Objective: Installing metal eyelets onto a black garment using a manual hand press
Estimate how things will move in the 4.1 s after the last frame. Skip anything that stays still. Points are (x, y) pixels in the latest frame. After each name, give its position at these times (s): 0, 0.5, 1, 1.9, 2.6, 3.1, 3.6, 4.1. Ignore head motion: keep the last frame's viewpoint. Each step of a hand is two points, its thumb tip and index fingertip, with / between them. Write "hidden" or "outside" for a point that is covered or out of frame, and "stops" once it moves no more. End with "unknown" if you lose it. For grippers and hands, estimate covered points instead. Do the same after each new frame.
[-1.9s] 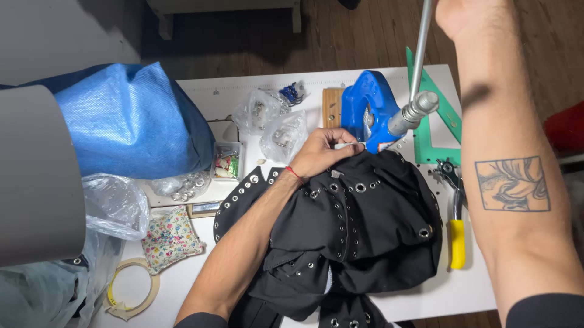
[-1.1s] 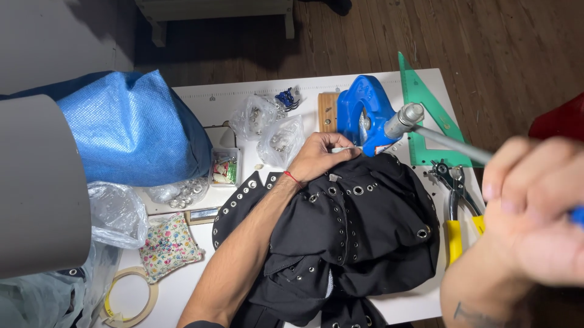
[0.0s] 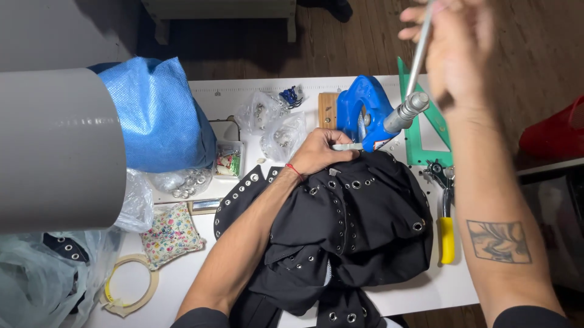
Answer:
metal press lever with blue grip: (423, 38) (410, 39) (410, 39) (410, 39) (444, 89) (483, 145) (460, 184) (424, 32)
right hand: (442, 6)/(442, 6) (379, 147)/(376, 142) (372, 144)/(371, 146) (369, 143)/(370, 142) unknown

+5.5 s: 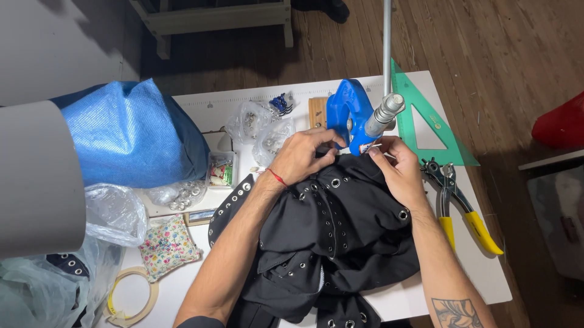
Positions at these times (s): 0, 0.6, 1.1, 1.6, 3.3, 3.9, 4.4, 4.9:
metal press lever with blue grip: (387, 36) (387, 36) (387, 36) (431, 35) (450, 63) (442, 161) (438, 174) (385, 32)
right hand: (371, 149)/(372, 141) (368, 149)/(368, 141) (407, 9)/outside outside outside/(500, 23) (532, 248)/(509, 240) (520, 279)/(486, 242) (393, 31)/(393, 11)

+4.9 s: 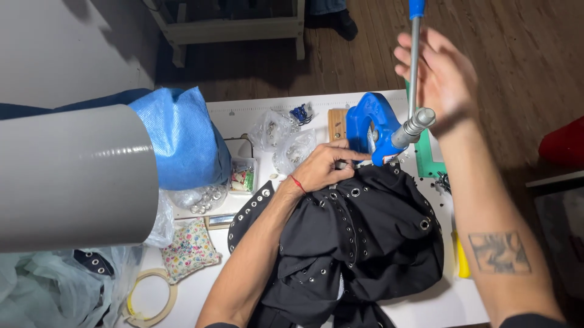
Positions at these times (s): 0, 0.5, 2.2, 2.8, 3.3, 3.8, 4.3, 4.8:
metal press lever with blue grip: (414, 50) (417, 54) (417, 54) (449, 94) (493, 149) (469, 211) (441, 46) (417, 49)
left hand: (355, 167)/(372, 156) (352, 165)/(369, 154) (347, 171)/(373, 156) (347, 170)/(373, 157) (345, 170)/(370, 156) (346, 172)/(370, 158) (347, 168)/(374, 153) (351, 168)/(377, 140)
right hand: (425, 50)/(422, 31) (402, 159)/(407, 139) (430, 95)/(424, 90) unknown

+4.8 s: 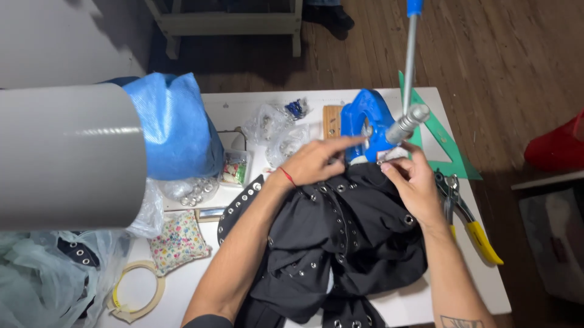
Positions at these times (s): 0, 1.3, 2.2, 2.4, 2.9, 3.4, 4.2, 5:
black garment with metal eyelets: (332, 235) (345, 287) (332, 286) (333, 286) (332, 284) (334, 281) (338, 273) (345, 277)
left hand: (344, 168)/(369, 140) (345, 229)/(351, 185) (327, 223)/(326, 181) (327, 222)/(326, 180) (322, 226)/(325, 185) (328, 223)/(329, 194) (337, 211)/(332, 207) (344, 228)/(338, 225)
right hand: (386, 165)/(397, 140) (356, 214)/(359, 216) (341, 207)/(342, 207) (329, 213)/(332, 215) (355, 201)/(358, 201) (364, 192)/(372, 193) (400, 233)/(397, 234) (412, 170)/(417, 169)

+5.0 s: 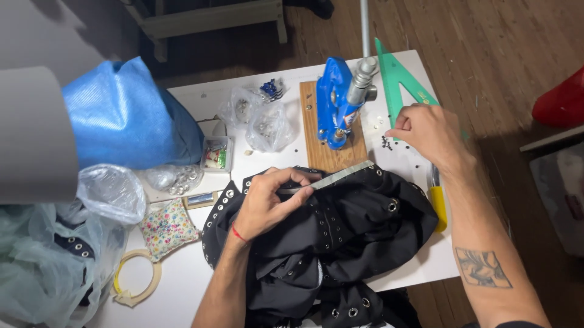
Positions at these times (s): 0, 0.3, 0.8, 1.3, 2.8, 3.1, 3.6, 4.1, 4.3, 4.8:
black garment with metal eyelets: (318, 237) (316, 235) (313, 235) (315, 233) (337, 264) (333, 265) (333, 270) (325, 273) stops
left hand: (314, 191)/(310, 189) (299, 177)/(299, 182) (291, 174)/(292, 178) (294, 175)/(292, 183) (273, 211)/(269, 204) (319, 236)/(305, 210) (314, 266)/(325, 255) (308, 278)/(317, 271) stops
right hand: (392, 133)/(397, 131) (381, 141)/(390, 139) (353, 195)/(355, 195) (404, 155)/(404, 155) (429, 184)/(439, 175) (432, 192)/(445, 178) (366, 231)/(352, 218) (332, 257)/(322, 248) (327, 261)/(321, 255) (329, 256)/(335, 259)

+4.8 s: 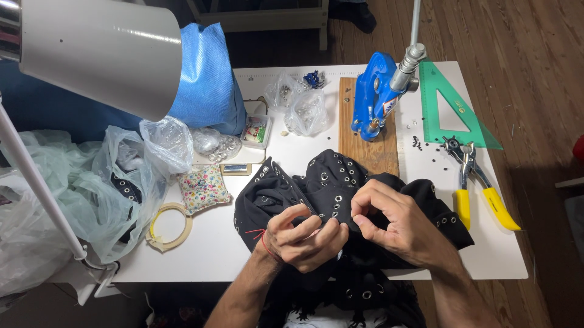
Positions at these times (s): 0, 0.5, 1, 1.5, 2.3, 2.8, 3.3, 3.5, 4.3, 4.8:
black garment with metal eyelets: (351, 231) (352, 232) (358, 232) (357, 230) (346, 227) (326, 221) (335, 221) (337, 222) (342, 225) (345, 223)
left hand: (336, 231)/(345, 229) (342, 233)/(340, 239) (345, 226)/(351, 226) (322, 209)/(329, 194) (312, 197)/(305, 197) (313, 183)/(309, 184) (313, 181)/(310, 183) (312, 180)/(309, 181) (315, 186)/(310, 182) (317, 173)/(322, 166)
right hand: (355, 218)/(359, 222) (364, 209)/(367, 214) (446, 156)/(446, 157) (441, 150)/(444, 153) (385, 193)/(377, 161) (299, 123)/(298, 124) (295, 133)/(298, 133) (298, 131)/(299, 131) (301, 122)/(301, 125) (325, 137)/(320, 131)

